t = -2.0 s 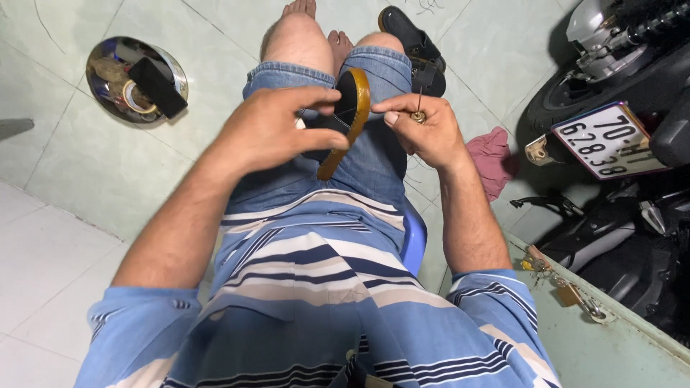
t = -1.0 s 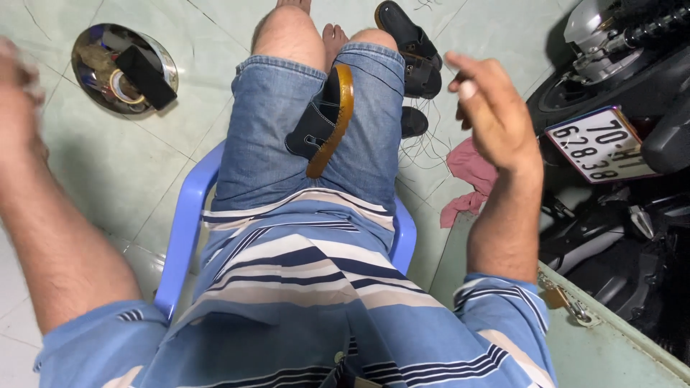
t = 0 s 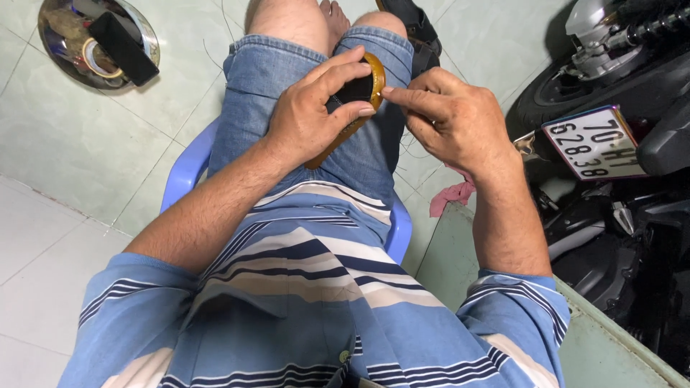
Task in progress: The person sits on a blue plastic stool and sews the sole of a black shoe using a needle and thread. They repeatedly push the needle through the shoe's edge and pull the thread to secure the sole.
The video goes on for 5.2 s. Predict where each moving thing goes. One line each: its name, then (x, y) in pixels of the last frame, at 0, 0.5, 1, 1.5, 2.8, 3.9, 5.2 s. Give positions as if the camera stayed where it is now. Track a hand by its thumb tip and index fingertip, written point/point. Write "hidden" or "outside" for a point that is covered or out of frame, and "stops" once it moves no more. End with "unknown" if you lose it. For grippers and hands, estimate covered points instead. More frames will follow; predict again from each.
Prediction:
black sandal with tan sole: (357, 94) (384, 90) (388, 86) (389, 88) (377, 94) (364, 112) (341, 111)
brass-handled sewing awl: (381, 93) (401, 95) (408, 97) (408, 100) (394, 102) (432, 117) (455, 71)
black sewing thread: (415, 172) (415, 172) (415, 172) (415, 172) (255, 86) (387, 100) (388, 79)
left hand: (370, 110)/(370, 69) (394, 113)/(394, 75) (395, 110)/(393, 77) (398, 112)/(395, 78) (355, 127)/(359, 125) (361, 92)/(390, 77) (332, 88)/(340, 63)
right hand: (416, 107)/(387, 92) (429, 106)/(406, 95) (420, 104)/(409, 98) (415, 101)/(409, 97) (405, 116)/(400, 98) (404, 123)/(407, 86) (421, 66)/(431, 73)

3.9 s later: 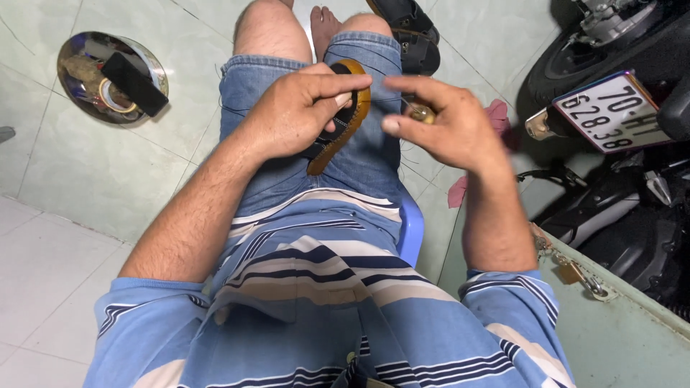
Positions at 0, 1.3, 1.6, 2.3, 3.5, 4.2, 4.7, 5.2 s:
black sandal with tan sole: (345, 116) (318, 120) (319, 123) (319, 123) (349, 124) (329, 126) (337, 127) (349, 98)
brass-handled sewing awl: (418, 111) (434, 62) (424, 73) (403, 95) (389, 151) (463, 63) (376, 120) (373, 105)
black sewing thread: (372, 99) (371, 78) (379, 87) (361, 103) (341, 116) (214, 96) (249, 106) (249, 106)
left hand: (343, 96)/(369, 77) (311, 98)/(317, 72) (301, 107)/(310, 102) (277, 154)/(298, 170) (353, 157)/(350, 106) (79, 66)/(85, 57) (335, 146)/(331, 102) (353, 121)/(353, 74)
right hand: (390, 121)/(389, 83) (399, 62)/(410, 67) unknown

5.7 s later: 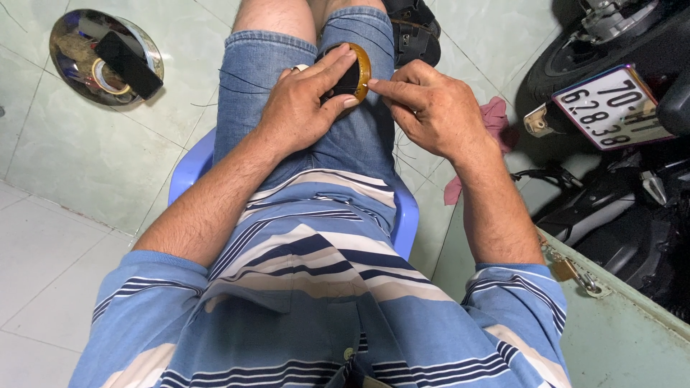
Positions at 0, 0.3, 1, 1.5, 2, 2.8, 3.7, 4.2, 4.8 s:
black sandal with tan sole: (349, 78) (352, 79) (364, 70) (364, 72) (347, 76) (350, 76) (339, 87) (327, 81) (331, 92)
brass-handled sewing awl: (369, 85) (372, 86) (391, 86) (389, 87) (376, 93) (365, 95) (410, 96) (359, 111) (556, 35)
black sewing thread: (246, 82) (246, 82) (246, 82) (246, 82) (242, 84) (349, 92) (365, 96) (338, 105) (398, 90)
left hand: (352, 102)/(355, 52) (357, 101)/(361, 58) (380, 99)/(376, 60) (378, 99)/(372, 59) (351, 104)/(352, 97) (348, 94)/(355, 88) (333, 104)/(345, 56) (327, 105)/(328, 65) (300, 121)/(309, 120)
right hand: (394, 98)/(371, 82) (399, 100)/(377, 85) (400, 91)/(394, 83) (393, 89)/(390, 84) (384, 99)/(378, 94) (377, 110)/(368, 88) (377, 99)/(380, 101) (338, 108)/(336, 103) (520, 38)/outside

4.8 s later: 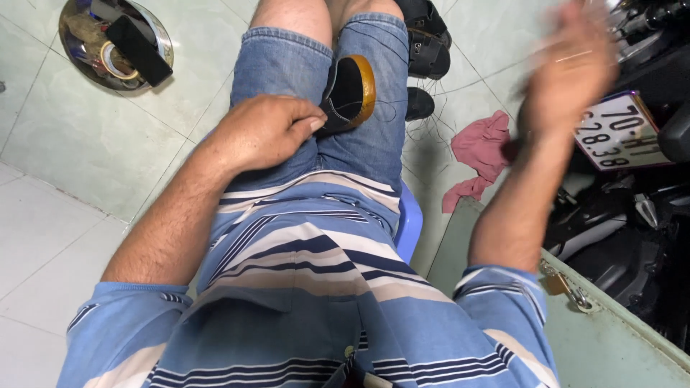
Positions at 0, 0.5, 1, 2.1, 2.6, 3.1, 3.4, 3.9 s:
black sandal with tan sole: (347, 95) (347, 95) (367, 83) outside (434, 14) (345, 99) (358, 86) (370, 57)
brass-handled sewing awl: (574, 56) (420, 107) (444, 78) (467, 53) (452, 82) (386, 68) (388, 41) (410, 85)
black sewing thread: (415, 97) (384, 107) (400, 89) hidden hidden (187, 49) (275, 77) (275, 77)
left hand: (319, 120)/(326, 119) (334, 124)/(343, 105) (375, 120)/(381, 97) (354, 68)/outside (354, 109)/(353, 35) (61, 19)/(64, 0) (362, 124)/(364, 85) (382, 101)/(396, 62)
right hand: (538, 56)/(563, 15) (393, 110)/(388, 103) (409, 82)/(401, 72) (437, 34)/(442, 28) (418, 72)/(429, 52) (369, 74)/(362, 51) (367, 49)/(353, 38) (437, 101)/(415, 81)

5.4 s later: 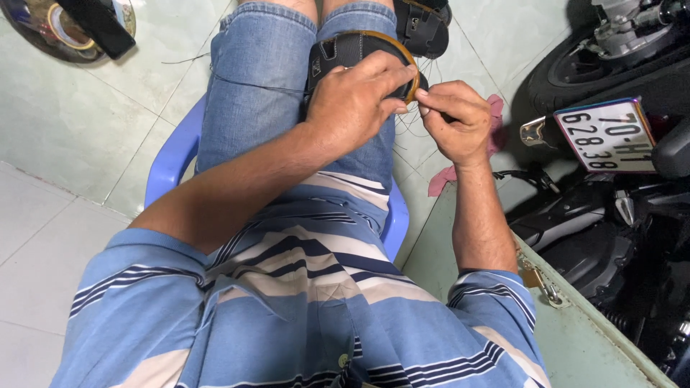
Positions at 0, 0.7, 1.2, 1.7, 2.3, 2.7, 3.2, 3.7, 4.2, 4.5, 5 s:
black sandal with tan sole: (356, 59) (357, 65) (366, 84) (365, 84) (361, 79) (343, 96) (344, 94) (336, 108) (336, 108) (336, 108) (345, 91)
brass-handled sewing awl: (418, 99) (420, 108) (397, 108) (390, 112) (448, 150) (411, 140) (373, 131) (638, 131) (416, 121) (420, 131) (421, 131)
black sewing thread: (259, 86) (259, 86) (243, 90) (251, 98) (399, 122) (374, 130) (345, 126) (355, 125) (369, 125) (325, 103) (372, 130)
left hand: (404, 107)/(415, 68) (399, 119)/(406, 80) (352, 136)/(356, 131) (359, 118)/(376, 97) (368, 108)/(390, 96) (339, 128)/(361, 81) (340, 133)/(345, 78) (309, 123)/(325, 120) (308, 170)/(323, 176) (327, 163)/(338, 117) (339, 118)/(350, 87)
right hand: (426, 101)/(421, 93) (425, 111)/(422, 101) (413, 124)/(402, 108) (401, 128)/(391, 109) (422, 149)/(421, 101) (392, 137)/(387, 136) (347, 128)/(346, 119) (608, 101)/(616, 92) (382, 117)/(382, 110) (383, 130)/(375, 117) (387, 131)/(384, 125)

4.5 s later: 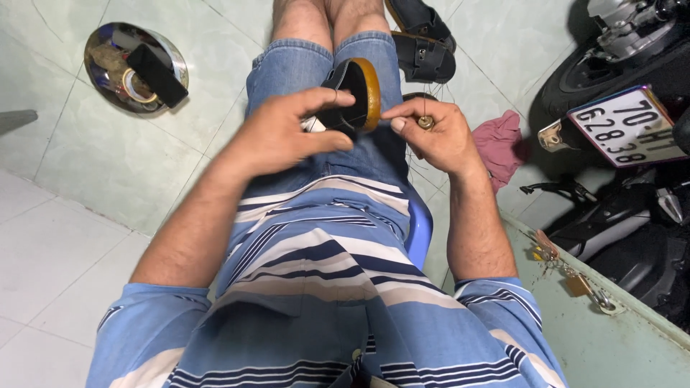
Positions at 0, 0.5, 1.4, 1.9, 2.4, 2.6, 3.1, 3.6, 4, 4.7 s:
black sandal with tan sole: (351, 95) (357, 88) (347, 94) (357, 87) (368, 80) (368, 81) (367, 79) (371, 88) (372, 91) (374, 94)
brass-handled sewing awl: (426, 121) (428, 122) (377, 112) (383, 106) (414, 106) (417, 110) (413, 108) (394, 109) stops
black sewing thread: (341, 99) (383, 123) (275, 86) (275, 86) (275, 86) (275, 86) (275, 86) (283, 88) (284, 96) (371, 110)
left hand: (345, 143)/(351, 105) (354, 113)/(361, 85) (350, 128)/(350, 85) (371, 123)/(374, 80) (403, 124)/(409, 85) (406, 123)/(410, 85) (400, 124)/(401, 79) (371, 130)/(371, 118) (368, 130)/(373, 120) (366, 111)/(370, 86)
right hand: (393, 123)/(386, 112) (398, 125)/(394, 120) (404, 117)/(381, 107) (420, 114)/(386, 104) (435, 116)/(415, 106) (428, 114)/(418, 104) (423, 112)/(415, 103) (413, 123)/(399, 109) (409, 122)/(396, 107) (404, 125)/(393, 109)

